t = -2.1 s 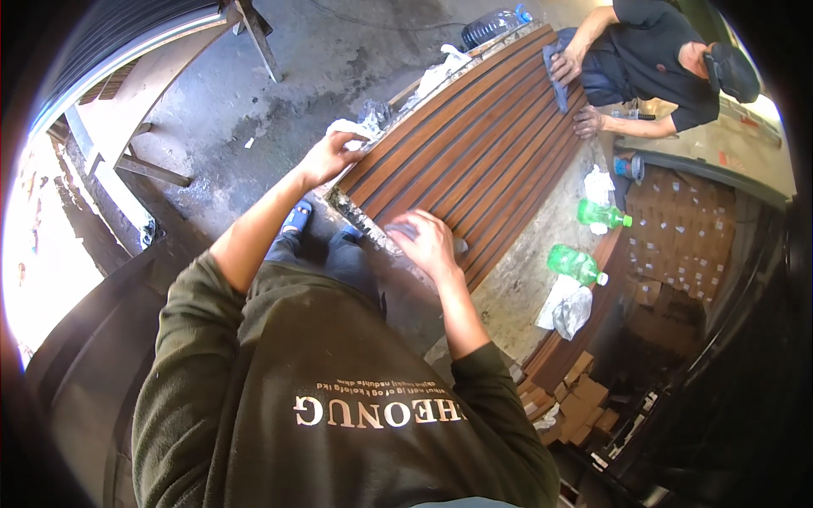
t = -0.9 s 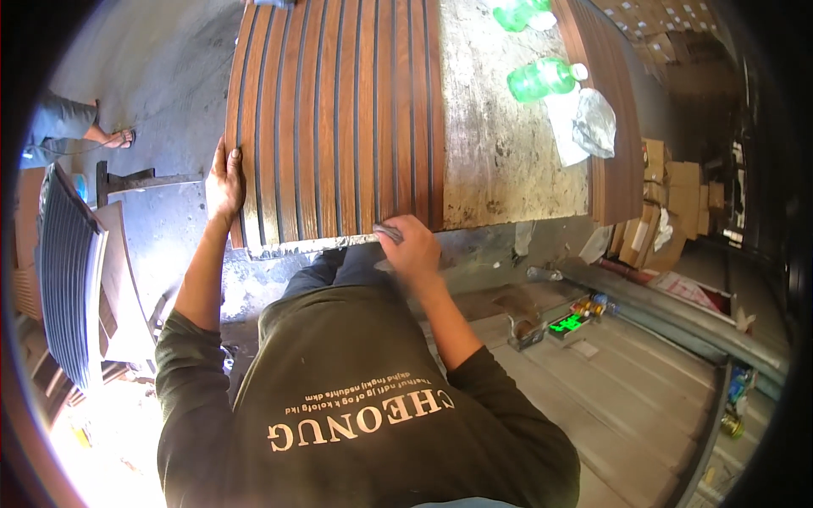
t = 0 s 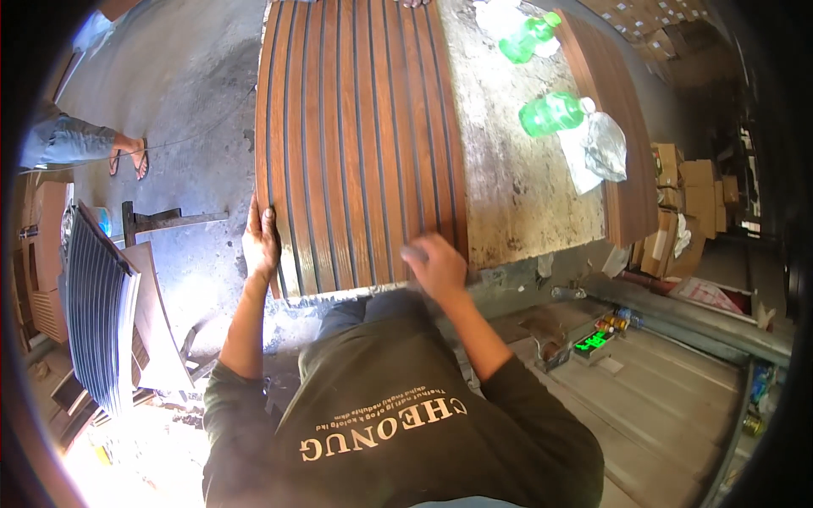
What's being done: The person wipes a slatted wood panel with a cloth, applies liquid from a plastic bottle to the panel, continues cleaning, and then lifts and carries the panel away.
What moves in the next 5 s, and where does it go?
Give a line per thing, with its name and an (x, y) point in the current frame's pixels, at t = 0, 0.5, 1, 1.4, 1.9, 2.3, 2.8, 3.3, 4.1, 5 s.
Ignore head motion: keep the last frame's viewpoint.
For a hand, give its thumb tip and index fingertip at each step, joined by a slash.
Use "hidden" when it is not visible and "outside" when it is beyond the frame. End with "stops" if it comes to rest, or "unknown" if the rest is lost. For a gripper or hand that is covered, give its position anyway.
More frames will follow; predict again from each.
gray scouring cloth: (420, 257) (404, 68) (429, 187) (441, 158) (455, 179) (468, 242) (463, 277) (435, 217) (398, 119) (332, 185)
left hand: (269, 208)/(254, 194) (269, 216)/(253, 197) (267, 223)/(250, 211) (263, 217)/(247, 204) (258, 207)/(242, 197) (257, 200)/(244, 189) (257, 202)/(243, 190) (259, 204)/(245, 193) (272, 209)/(259, 195) (264, 218)/(248, 204)
right hand: (405, 253)/(413, 245) (389, 54)/(401, 49) (412, 180)/(422, 174) (426, 151)/(435, 145) (441, 170)/(451, 164) (448, 236)/(458, 230) (450, 277)/(457, 273) (429, 214)/(435, 207) (391, 128)/(395, 112) (338, 183)/(345, 170)

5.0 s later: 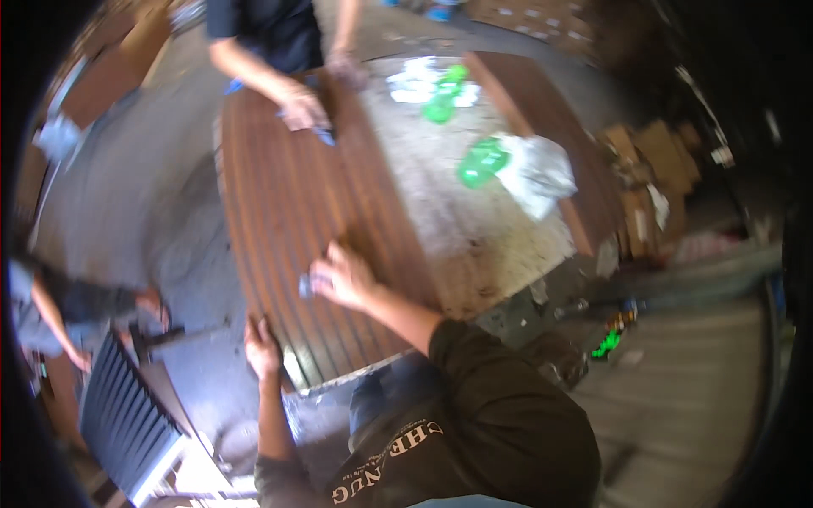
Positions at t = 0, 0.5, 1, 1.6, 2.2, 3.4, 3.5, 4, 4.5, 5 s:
gray scouring cloth: (315, 283) (506, 228) stops
crumpled white cloth: (546, 169) (541, 166) (525, 260) (491, 266) (383, 251) (405, 284) (395, 285) (296, 246) (317, 304) (341, 302)
green bottle with white cap: (484, 161) (484, 161) (480, 162) (437, 256) (360, 410) (387, 390) (386, 389) (334, 412) (322, 404) (312, 382)
left hand: (265, 320)/(247, 310) (366, 299)/(349, 280) (491, 184)/(449, 149) (444, 266)/(399, 251) (376, 403)/(339, 382) (408, 380)/(364, 374) (406, 380)/(362, 377) (344, 401)/(303, 412) (339, 395)/(293, 390) (330, 383)/(288, 366)
right hand: (320, 280)/(323, 268) (548, 186)/(571, 183) (567, 261)/(561, 251) (544, 267)/(517, 269) (392, 284)/(363, 249) (423, 326)/(392, 319) (411, 327)/(380, 320) (290, 298)/(264, 278) (318, 323)/(302, 325) (352, 304)/(326, 297)

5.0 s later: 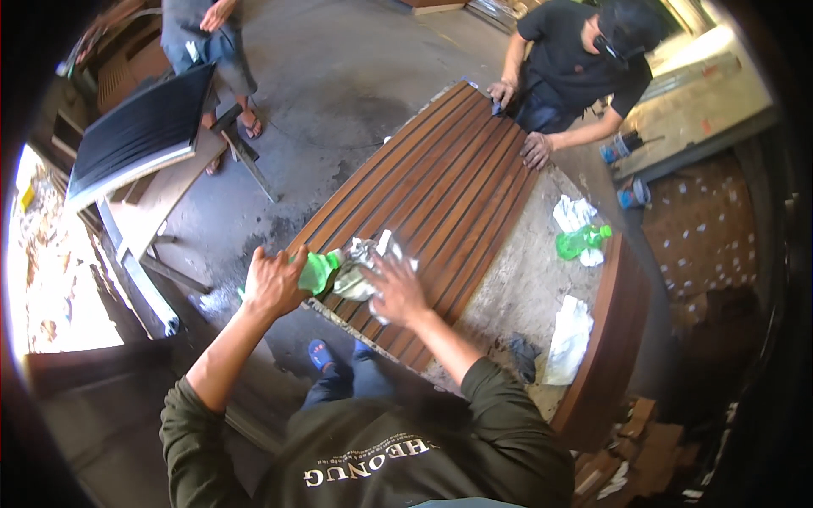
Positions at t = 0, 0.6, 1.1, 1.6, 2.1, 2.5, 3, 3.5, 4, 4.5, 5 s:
crumpled white cloth: (375, 269) (365, 196) (302, 259) (360, 290) (376, 287) (404, 298) (348, 290) (431, 293) (418, 271) (445, 226) (441, 252)
green bottle with white cap: (302, 276) (277, 292) (274, 346) (306, 351) (503, 276) (545, 304) (497, 282) (497, 282) (497, 282) (516, 282) (538, 299)
left hand: (309, 294)/(304, 247) (287, 306)/(274, 255) (290, 352)/(261, 309) (315, 366)/(294, 314) (508, 295)/(523, 253) (533, 321)/(544, 281) (363, 185)/(351, 172) (352, 188)/(347, 176) (342, 181)/(335, 161) (486, 277)/(524, 261) (531, 315)/(535, 304)
right hand: (384, 276)/(377, 251) (354, 225)/(349, 197) (301, 289)/(283, 258) (348, 330)/(341, 296) (371, 304)/(382, 277) (383, 317)/(392, 288) (351, 327)/(336, 292) (416, 312)/(418, 279) (404, 294)/(414, 262) (421, 244)/(442, 223) (421, 270)/(434, 246)

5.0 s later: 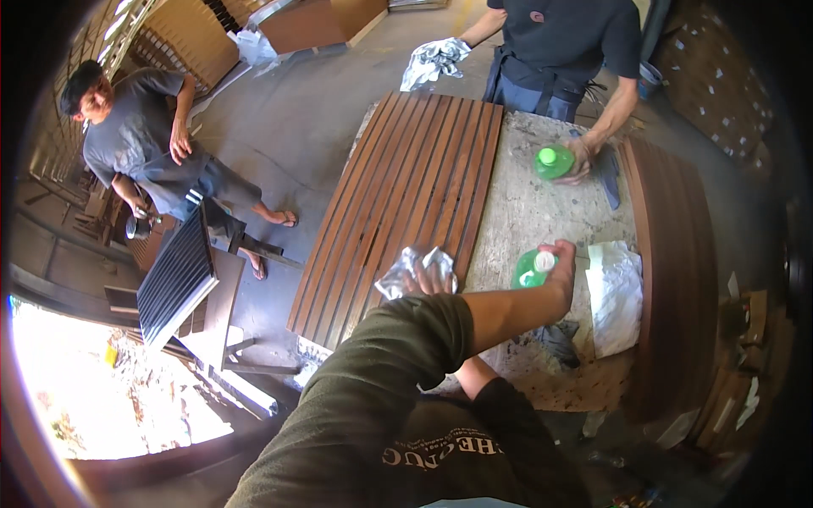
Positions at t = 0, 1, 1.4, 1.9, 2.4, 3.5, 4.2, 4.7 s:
crumpled white cloth: (415, 273) (376, 299) (368, 251) (358, 222) (402, 196) (406, 195) (389, 169) (387, 123)
left hand: (539, 291)/(542, 275) (327, 267)/(324, 264) (325, 268)/(326, 266) (322, 269)/(325, 268) (325, 273)/(328, 271) (315, 275)/(314, 276) (321, 282)/(319, 281) (324, 285)/(323, 282)
right hand: (404, 298)/(405, 272) (373, 320)/(367, 286) (361, 271)/(360, 241) (354, 241)/(353, 212) (391, 213)/(402, 185) (394, 212)/(406, 181) (377, 186)/(382, 158) (379, 134)/(377, 118)

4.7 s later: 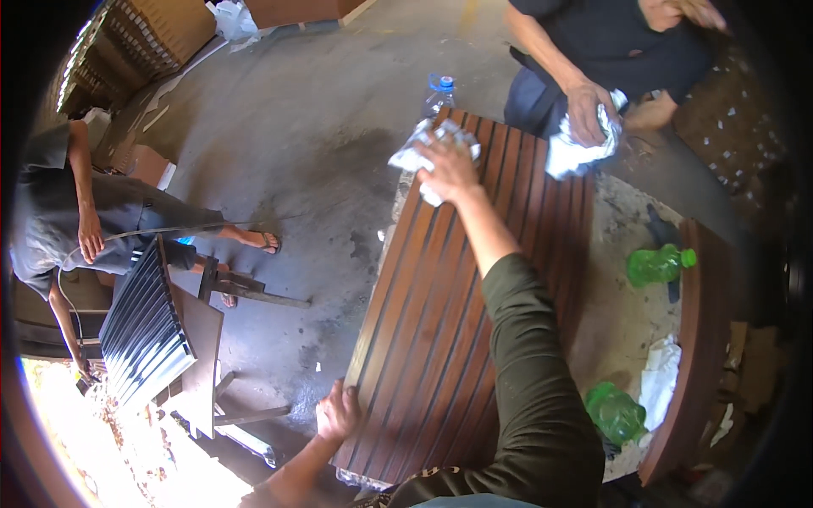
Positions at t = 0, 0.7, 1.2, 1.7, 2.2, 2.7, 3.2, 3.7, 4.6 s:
crumpled white cloth: (433, 155) (517, 350) (458, 344) (410, 354) (380, 449) (420, 449) (403, 479) (369, 422) (385, 444)
left hand: (353, 392)/(350, 385) (345, 409)/(346, 398) (355, 418)/(354, 403) (356, 426)/(352, 409) (317, 408)/(328, 395) (444, 425)/(426, 388) (407, 396)/(369, 364) (349, 440)/(349, 425) (316, 420)/(318, 406)
right hand: (419, 170)/(417, 144) (490, 349)/(521, 321) (434, 346)/(456, 312) (391, 368)/(393, 333) (369, 465)/(354, 440) (437, 443)/(417, 411) (413, 455)/(382, 439) (378, 432)/(353, 416) (389, 456)/(362, 442)

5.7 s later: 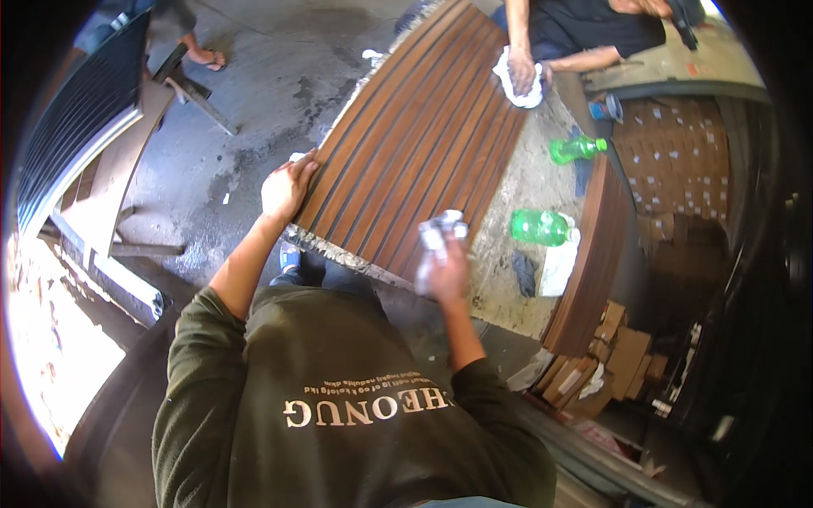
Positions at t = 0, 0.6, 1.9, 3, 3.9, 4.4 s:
slatted wood panel: (413, 140) (413, 140) (413, 140) (413, 140) (429, 159) (434, 127)
crumpled white cloth: (441, 245) (473, 202) (465, 176) (461, 236) (338, 237) (494, 307)
left hand: (315, 164)/(314, 152) (308, 161)/(308, 151) (288, 182)/(290, 170) (300, 171)/(299, 164) (310, 195)/(315, 200) (295, 161)/(287, 175)
right hand: (434, 252)/(446, 230) (463, 194)/(480, 181) (439, 173)/(467, 154) (450, 230)/(475, 221) (314, 256)/(295, 243) (494, 305)/(502, 298)

